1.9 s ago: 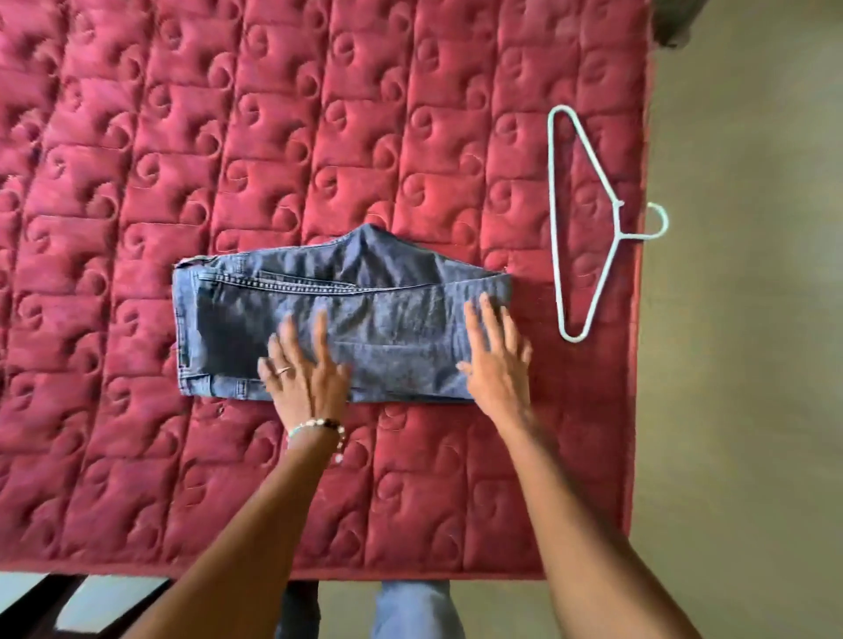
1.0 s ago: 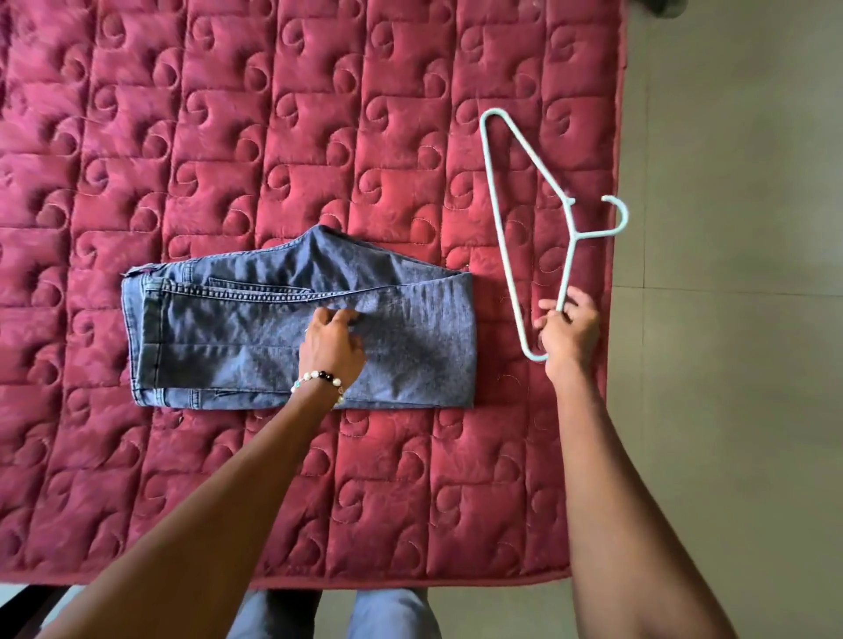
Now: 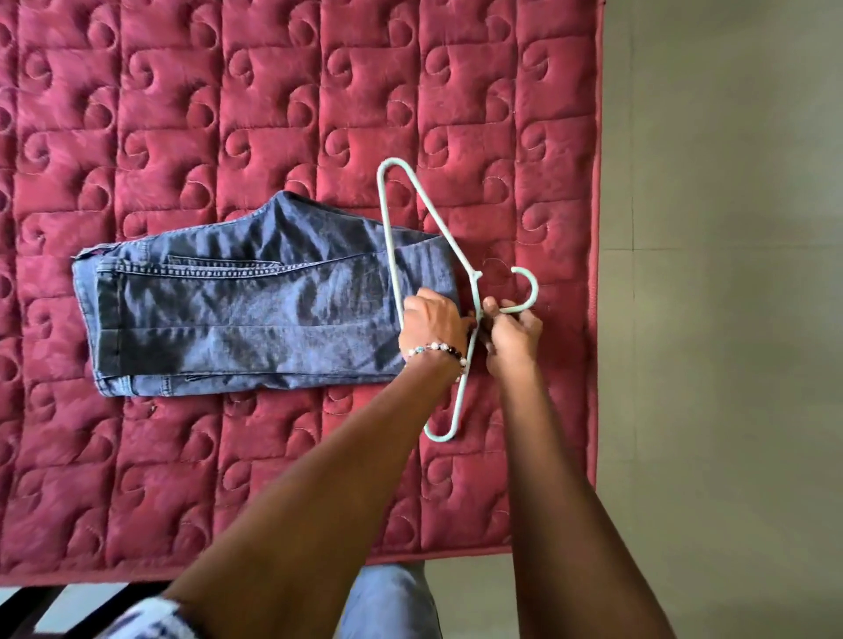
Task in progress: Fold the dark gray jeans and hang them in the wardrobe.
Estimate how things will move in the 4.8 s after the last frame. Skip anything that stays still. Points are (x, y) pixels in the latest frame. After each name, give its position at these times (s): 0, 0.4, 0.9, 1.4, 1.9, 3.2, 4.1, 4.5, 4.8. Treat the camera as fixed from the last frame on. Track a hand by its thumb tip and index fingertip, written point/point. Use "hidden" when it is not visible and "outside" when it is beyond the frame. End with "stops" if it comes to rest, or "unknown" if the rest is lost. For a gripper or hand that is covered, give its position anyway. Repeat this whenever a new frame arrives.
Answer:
dark gray jeans: (270, 303) (265, 305) (110, 304) (138, 305) (165, 300) hidden hidden hidden hidden
white plastic hanger: (472, 306) (469, 311) (310, 297) (305, 302) (302, 295) hidden hidden hidden hidden
left hand: (474, 320)/(425, 303) (416, 309)/(415, 298) (119, 235)/(134, 263) (78, 284)/(22, 246) (213, 344)/(205, 287) unknown
right hand: (482, 304)/(496, 304) (467, 316)/(498, 309) (322, 295)/(342, 291) (314, 305)/(330, 305) (309, 299)/(319, 293) unknown

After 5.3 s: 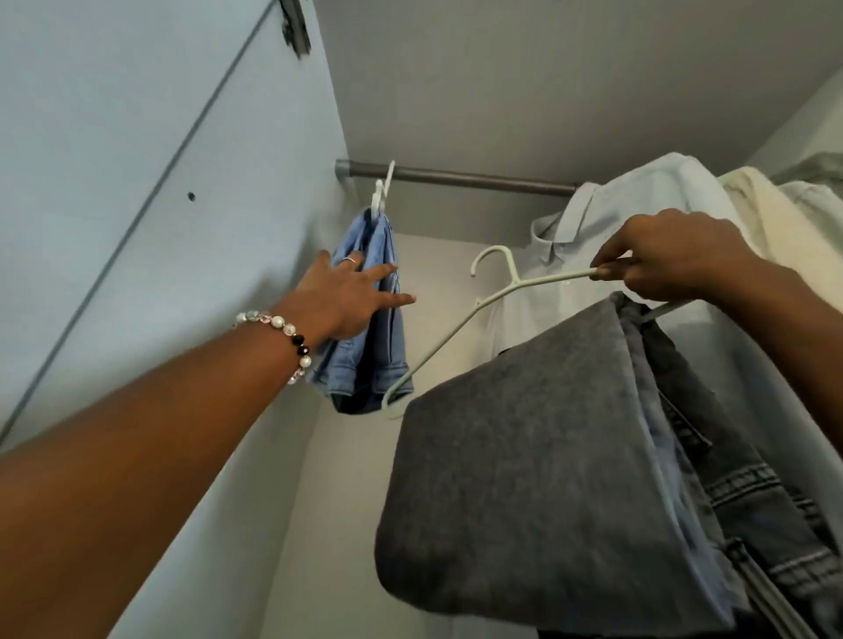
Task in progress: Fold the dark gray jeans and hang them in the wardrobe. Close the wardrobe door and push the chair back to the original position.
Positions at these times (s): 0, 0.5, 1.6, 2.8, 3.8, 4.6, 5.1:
dark gray jeans: (580, 481) (593, 479) (475, 301) (483, 277) (467, 257) (467, 257) hidden
white plastic hanger: (514, 285) (553, 299) (483, 188) (474, 187) (474, 187) hidden hidden
blue jeans on a white hanger: (366, 314) (368, 312) (333, 324) (338, 282) (338, 282) hidden hidden
left hand: (359, 302)/(415, 286) (374, 320)/(440, 273) (367, 177)/(362, 178) (380, 324)/(408, 309) unknown
right hand: (592, 267)/(587, 265) (619, 284)/(619, 270) (520, 176)/(517, 175) (519, 312)/(523, 274) unknown

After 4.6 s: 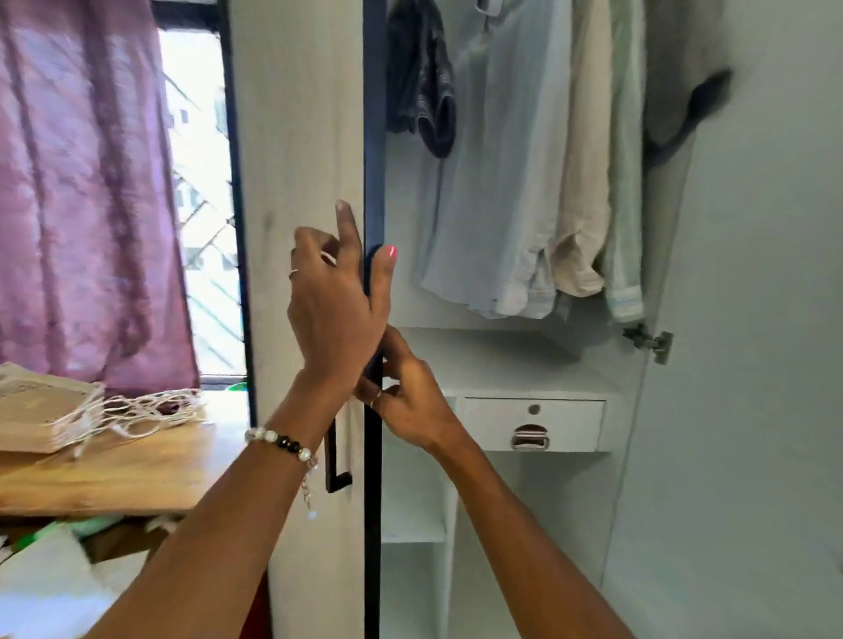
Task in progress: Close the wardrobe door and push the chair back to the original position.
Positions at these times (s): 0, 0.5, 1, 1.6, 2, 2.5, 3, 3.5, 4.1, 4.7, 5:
light wood wardrobe door with black handle: (306, 316) (374, 292) (370, 278) (364, 302) stops
light wood wardrobe door with black handle and keyhole: (751, 356) (751, 356) (751, 356) (751, 356) (751, 356) (809, 354) (714, 361) (585, 336) (552, 322) (546, 325) (544, 324)
left hand: (390, 246)/(348, 207) (476, 275)/(461, 234) (468, 279)/(465, 242) (497, 287)/(498, 272) (691, 332)/(705, 330) (818, 356)/(823, 347) (789, 296)/(748, 244) (537, 276)/(537, 225) (484, 270)/(482, 218) (479, 294)/(481, 239) (505, 301)/(509, 297)
right hand: (349, 372)/(364, 319) (463, 354)/(456, 311) (472, 319)/(461, 318) (535, 355)/(525, 353) outside outside (782, 360)/(755, 416) (521, 335)/(547, 318) (474, 349)/(487, 355) (475, 366)/(486, 372) (514, 360)/(516, 359)

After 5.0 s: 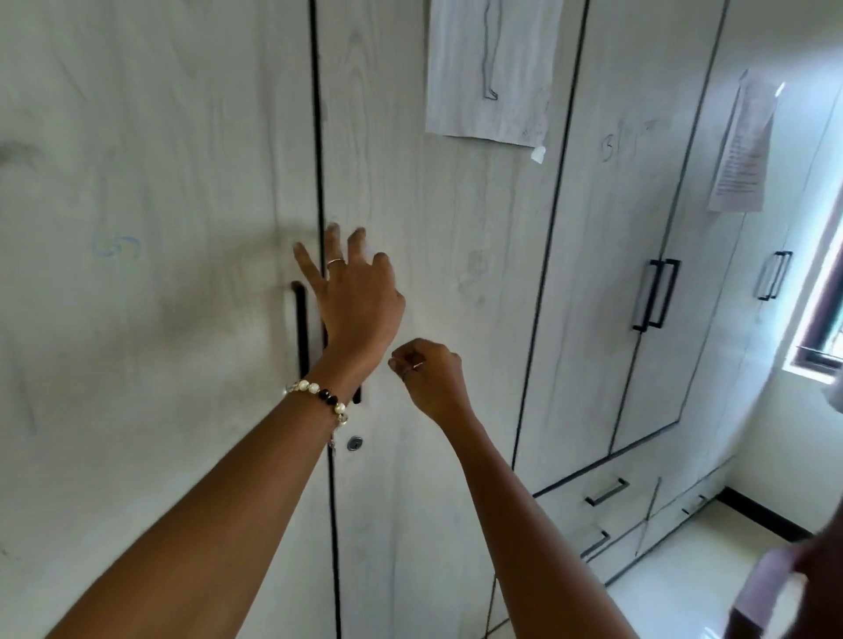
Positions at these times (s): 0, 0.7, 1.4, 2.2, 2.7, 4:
maroon plastic armchair: (803, 593) (803, 593) outside outside outside outside
left hand: (377, 285)/(381, 277) (794, 466)/(819, 471) outside outside outside outside
right hand: (395, 360)/(397, 358) outside outside outside outside outside

